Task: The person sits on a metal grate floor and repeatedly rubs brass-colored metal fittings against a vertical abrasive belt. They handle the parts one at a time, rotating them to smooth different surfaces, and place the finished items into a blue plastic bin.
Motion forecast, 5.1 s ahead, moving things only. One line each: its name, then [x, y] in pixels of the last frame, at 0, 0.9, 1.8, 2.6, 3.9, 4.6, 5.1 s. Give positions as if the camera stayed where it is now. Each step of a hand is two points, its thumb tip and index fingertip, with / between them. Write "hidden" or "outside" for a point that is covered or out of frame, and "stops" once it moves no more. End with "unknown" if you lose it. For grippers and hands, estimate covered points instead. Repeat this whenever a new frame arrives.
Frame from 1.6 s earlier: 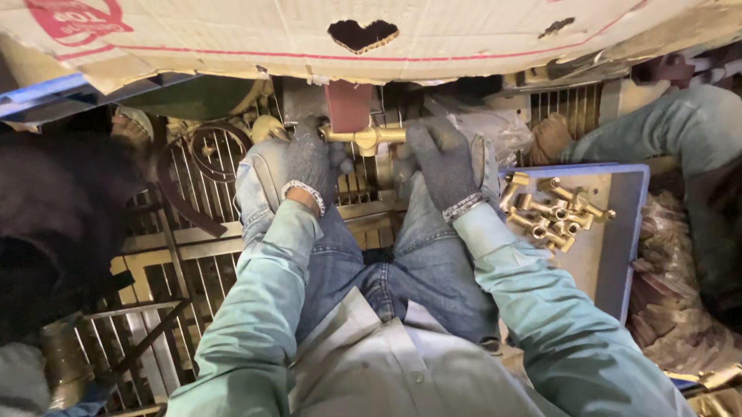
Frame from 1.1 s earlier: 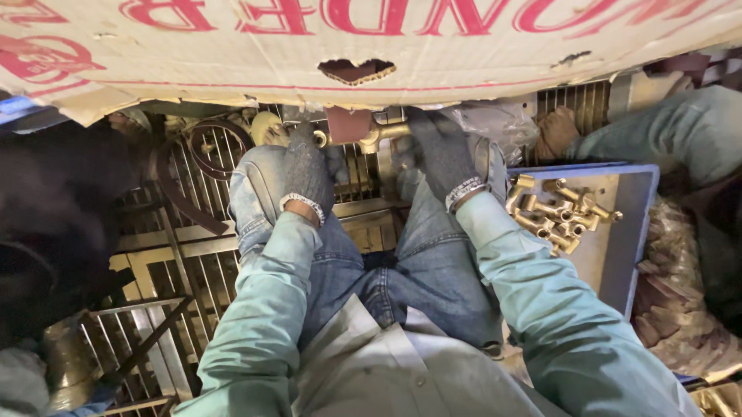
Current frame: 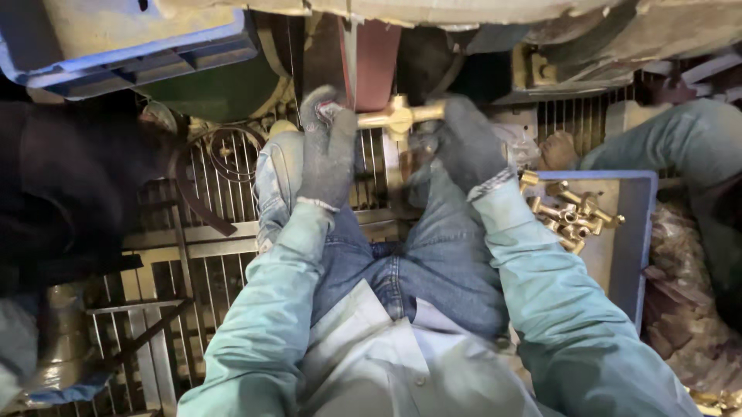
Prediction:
brass cross-shaped fitting: [399, 118] [354, 123] [346, 114] [354, 111] [379, 125] [382, 118] [387, 119]
left hand: [351, 113]/[336, 90] [319, 121]/[314, 119] [304, 96]/[307, 115] [298, 99]/[312, 103] [364, 121]/[354, 127] [339, 110]/[347, 108] [318, 96]/[344, 120]
right hand: [449, 103]/[433, 101] [370, 146]/[373, 123] [386, 137]/[378, 132] [402, 106]/[396, 107] [418, 118]/[419, 116] [424, 106]/[418, 114] [416, 137]/[409, 102]

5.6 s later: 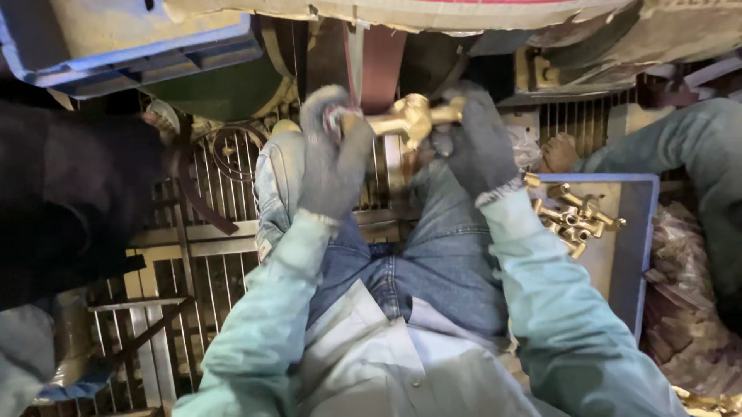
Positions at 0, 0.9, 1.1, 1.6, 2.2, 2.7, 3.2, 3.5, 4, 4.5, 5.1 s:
brass cross-shaped fitting: [414, 118] [370, 132] [371, 135] [363, 129] [366, 124] [424, 190] [395, 137] [391, 146] [397, 135] [425, 214] [392, 149]
left hand: [364, 124]/[341, 95] [343, 137]/[332, 128] [338, 135]/[332, 126] [320, 114]/[323, 123] [313, 113]/[320, 115] [369, 198]/[367, 167] [385, 148]/[384, 144] [383, 143]/[382, 135] [386, 140]/[383, 142] [357, 175]/[373, 177] [345, 122]/[356, 144]
right hand: [446, 132]/[453, 110] [382, 163]/[385, 142] [384, 160]/[393, 144] [406, 156]/[393, 138] [415, 118]/[406, 127] [417, 212]/[421, 176] [399, 148]/[397, 130] [395, 132]/[403, 145] [404, 149]/[403, 134] [448, 201]/[425, 184] [418, 129]/[417, 154]

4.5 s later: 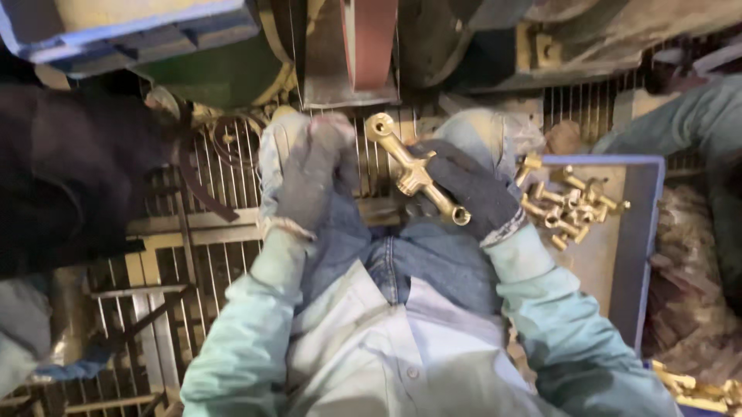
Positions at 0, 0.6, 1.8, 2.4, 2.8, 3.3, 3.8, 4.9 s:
brass cross-shaped fitting: [413, 173] [379, 109] [364, 91] [374, 98] [366, 92] [360, 85] [366, 111] hidden
left hand: [341, 130]/[358, 134] [331, 81]/[343, 107] [316, 78]/[322, 96] [326, 86]/[337, 101] [323, 77]/[330, 98] [316, 81]/[324, 100] [316, 89]/[327, 101] [366, 143]/[378, 140]
right hand: [436, 157]/[413, 143] [407, 89]/[407, 117] [393, 94]/[396, 117] [407, 99]/[406, 107] [399, 96]/[400, 115] [394, 91]/[398, 116] [397, 111]/[398, 117] [491, 145]/[495, 133]

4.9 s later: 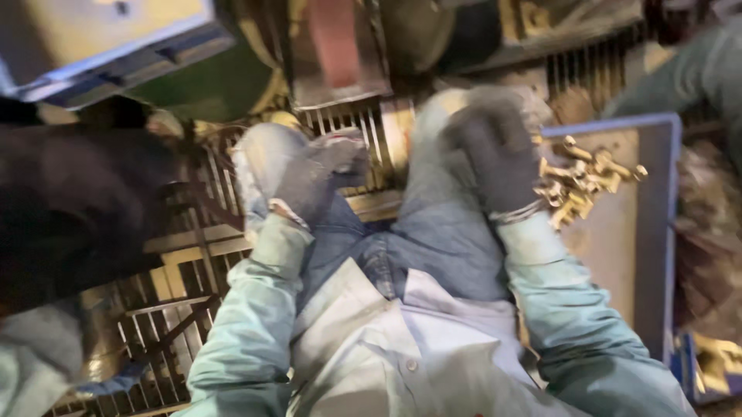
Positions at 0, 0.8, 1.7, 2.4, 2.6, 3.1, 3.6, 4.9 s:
brass cross-shaped fitting: hidden [524, 158] [411, 154] [371, 101] [371, 90] [367, 96] [374, 101] [350, 100]
left hand: [345, 144]/[358, 139] [339, 123]/[348, 137] [343, 136]/[370, 146] [325, 103]/[334, 108] [325, 94]/[332, 101] [308, 90]/[335, 109] [343, 107]/[354, 110] [310, 106]/[320, 115]
right hand: [470, 128]/[473, 115] [509, 186]/[541, 173] [426, 175]/[417, 123] [429, 91]/[416, 83] [427, 82]/[415, 81] [415, 90]/[406, 90] [403, 88]/[407, 81] [401, 75]/[384, 80]

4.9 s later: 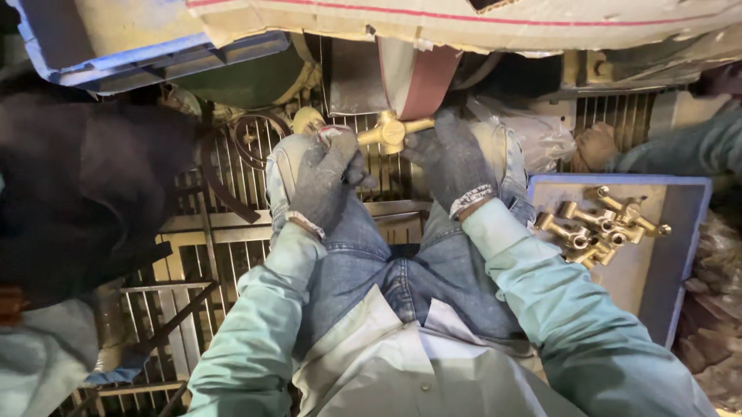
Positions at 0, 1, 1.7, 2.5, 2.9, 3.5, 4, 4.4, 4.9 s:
brass cross-shaped fitting: [391, 132] [404, 155] [404, 129] [410, 124] [412, 122] [394, 144] [379, 130] [375, 125] [370, 122]
left hand: [349, 135]/[356, 142] [344, 141]/[362, 148] [352, 106]/[366, 117] [343, 116]/[356, 119] [351, 107]/[362, 121] [349, 152]/[345, 136] [344, 132]/[341, 129] [334, 117]/[334, 121] [326, 103]/[332, 120]
right hand: [446, 110]/[426, 109] [460, 147]/[448, 156] [449, 123]/[446, 125] [445, 100]/[436, 109] [456, 102]/[444, 114] [452, 123]/[432, 125] [407, 141]/[399, 123] [408, 143]/[405, 132] [410, 138]/[401, 131]

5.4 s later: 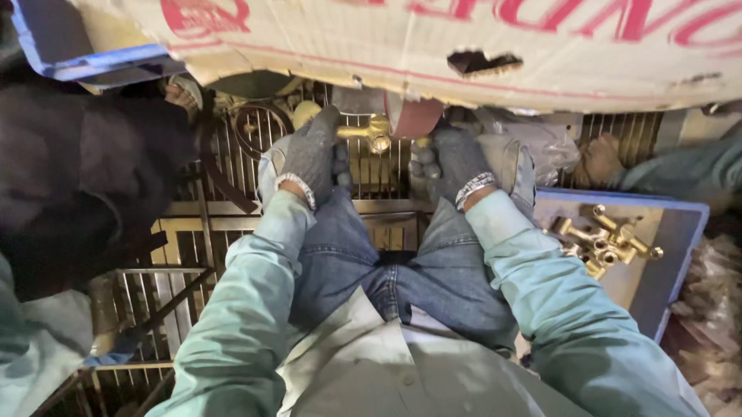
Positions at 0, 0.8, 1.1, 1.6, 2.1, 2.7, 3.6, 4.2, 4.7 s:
brass cross-shaped fitting: [378, 133] [462, 232] [425, 232] [426, 134] [420, 132] [425, 128] [450, 162] [400, 141] [392, 133]
left hand: [330, 113]/[337, 125] [370, 205]/[385, 197] [389, 212]/[398, 199] [370, 106]/[377, 133] [367, 109]/[386, 117] [363, 111]/[378, 124] [384, 192]/[374, 147] [360, 147]/[358, 137] [355, 130]/[357, 131]
right hand: [423, 144]/[417, 144] [419, 263]/[424, 225] [431, 256]/[428, 235] [474, 133]/[460, 133] [463, 128]/[461, 130] [455, 132]/[450, 119] [485, 169]/[492, 144] [431, 127]/[423, 134] [419, 145]/[409, 135]

